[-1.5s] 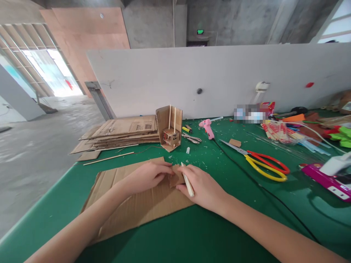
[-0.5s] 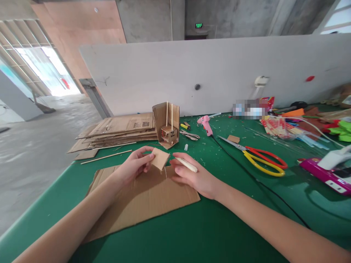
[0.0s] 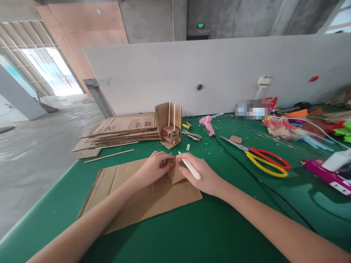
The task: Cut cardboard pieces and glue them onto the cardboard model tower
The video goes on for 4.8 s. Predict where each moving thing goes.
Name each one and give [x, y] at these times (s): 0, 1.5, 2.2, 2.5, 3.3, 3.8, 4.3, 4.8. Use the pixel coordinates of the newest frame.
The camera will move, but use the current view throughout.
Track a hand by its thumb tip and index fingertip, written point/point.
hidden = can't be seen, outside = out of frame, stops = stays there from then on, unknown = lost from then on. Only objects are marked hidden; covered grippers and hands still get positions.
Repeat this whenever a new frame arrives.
small square cardboard piece: [177, 172] [171, 182] [172, 180] [173, 180] [178, 171] stops
white marker pen: [191, 168] [180, 169] [166, 171] [183, 162] [195, 168] [192, 171] [192, 172] [200, 173]
left hand: [172, 164]/[175, 162] [163, 167]/[169, 173] [164, 169]/[164, 177] [162, 170]/[168, 175] [175, 168]/[173, 167] [171, 173]/[176, 172] [174, 179]/[176, 175] [175, 180]/[176, 175]
right hand: [181, 168]/[175, 160] [165, 173]/[174, 180] [162, 179]/[170, 184] [169, 168]/[176, 174] [183, 167]/[183, 165] [188, 179]/[177, 164] [185, 180]/[176, 166] [185, 170]/[186, 176]

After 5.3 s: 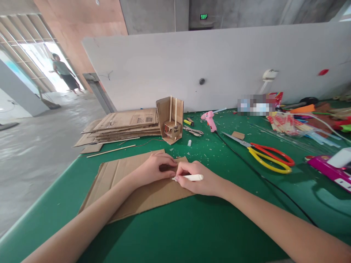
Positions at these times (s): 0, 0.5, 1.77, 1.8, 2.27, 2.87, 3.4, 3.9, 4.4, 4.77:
large notched cardboard sheet: [143, 188] [143, 188] [143, 188] [143, 188] [143, 188] [143, 188] [137, 207] [109, 161] [119, 161] [102, 154]
small square cardboard piece: [180, 163] [181, 163] [181, 165] [181, 166] [176, 159] [147, 146] [140, 146] stops
white marker pen: [189, 178] [192, 176] [205, 163] [205, 163] [215, 153] [204, 143] [204, 148] stops
red and yellow scissors: [261, 153] [261, 153] [261, 153] [261, 153] [261, 153] [261, 153] [254, 148] [257, 150] [258, 151] [271, 145]
left hand: [178, 174]/[177, 171] [177, 174]/[177, 171] [174, 166]/[175, 164] [174, 166]/[175, 164] [170, 161]/[171, 156] [149, 149]/[149, 144] [157, 171]/[148, 160] [140, 138]/[141, 129] [132, 135]/[141, 125] [134, 128]/[141, 126]
right hand: [178, 179]/[181, 181] [182, 177]/[185, 180] [191, 159]/[204, 165] [191, 160]/[204, 165] [199, 145]/[206, 156] [198, 153]/[198, 144] [240, 147]/[244, 148] [263, 153]/[257, 155] [265, 157]/[263, 157] [271, 151]/[281, 155]

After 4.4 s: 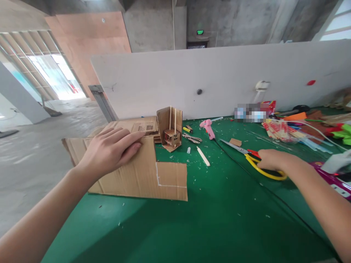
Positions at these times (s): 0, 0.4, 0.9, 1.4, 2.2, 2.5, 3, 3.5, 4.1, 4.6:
large notched cardboard sheet: [126, 169] [113, 164] [118, 169] [129, 118] [111, 60] [121, 80] [131, 89] [139, 93] [150, 102] [104, 79]
red and yellow scissors: [254, 158] [265, 153] [202, 141] [230, 138] [205, 157] [204, 159] stops
left hand: [136, 145]/[144, 136] [138, 139]/[144, 137] [179, 142]/[168, 147] [98, 159]/[74, 128] [130, 108]/[128, 105] [130, 114]/[130, 112] [137, 118]/[137, 117] [142, 121]/[142, 121] [128, 111]/[128, 114] [119, 110]/[114, 111]
right hand: [262, 164]/[260, 164] [266, 159]/[276, 162] [183, 152]/[190, 151] [196, 139]/[207, 143] [194, 165]/[198, 165] [194, 163]/[199, 166] [195, 165]/[203, 168] [195, 163]/[206, 171] [197, 176]/[205, 175] [197, 171]/[204, 172]

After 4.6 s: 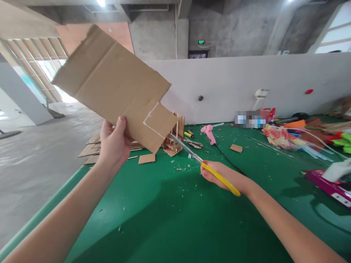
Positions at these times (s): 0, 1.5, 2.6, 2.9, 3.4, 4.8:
large notched cardboard sheet: [116, 88] [136, 101] [141, 103] [141, 101] [143, 105] [144, 97]
left hand: [126, 115]/[121, 115] [141, 125]/[137, 125] [147, 130]/[142, 131] [147, 129]/[141, 130] [148, 131]/[143, 131] [152, 132]/[146, 130]
right hand: [199, 175]/[206, 177] [199, 178]/[208, 178] [198, 176]/[210, 177] [198, 176]/[215, 176] [198, 177]/[214, 178] [198, 175]/[215, 179]

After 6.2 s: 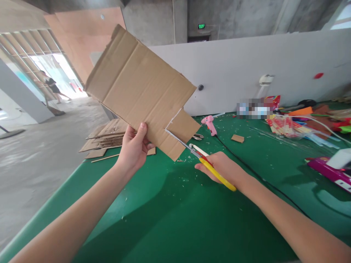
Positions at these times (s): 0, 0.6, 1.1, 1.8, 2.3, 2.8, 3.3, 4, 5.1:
large notched cardboard sheet: [143, 91] [136, 69] [91, 57] [168, 137] [209, 107] [189, 65] [187, 69] [198, 88] [200, 87]
red and yellow scissors: [203, 161] [201, 159] [203, 158] [223, 141] [261, 132] [213, 146] [206, 153] stops
left hand: [148, 123]/[144, 124] [144, 115]/[141, 116] [111, 96]/[110, 102] [154, 130]/[160, 126] [149, 141]/[165, 132] [149, 122]/[147, 121] [153, 123]/[149, 122] [163, 131]/[160, 131] [163, 131]/[161, 131]
right hand: [194, 167]/[212, 173] [194, 170]/[207, 172] [193, 163]/[202, 175] [206, 145]/[204, 149] [229, 131]/[234, 134] [201, 154]/[206, 157] [198, 162]/[204, 165] [200, 161]/[202, 164] [198, 159]/[210, 166]

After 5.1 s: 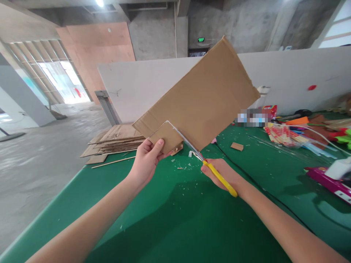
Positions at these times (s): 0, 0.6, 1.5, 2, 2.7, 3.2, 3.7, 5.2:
large notched cardboard sheet: [200, 100] [204, 97] [206, 97] [209, 101] [209, 100] [214, 97] [195, 108] [203, 109]
left hand: [165, 140]/[163, 140] [164, 141]/[162, 141] [164, 143]/[165, 141] [167, 145]/[168, 142] [166, 143]/[165, 141] [167, 144]/[167, 141] [165, 140]/[162, 138] [169, 146]/[169, 144]
right hand: [198, 167]/[210, 175] [196, 171]/[212, 178] [195, 174]/[211, 179] [195, 170]/[209, 178] [198, 175]/[204, 178] [198, 174]/[205, 179] [202, 168]/[206, 180] [196, 170]/[204, 179]

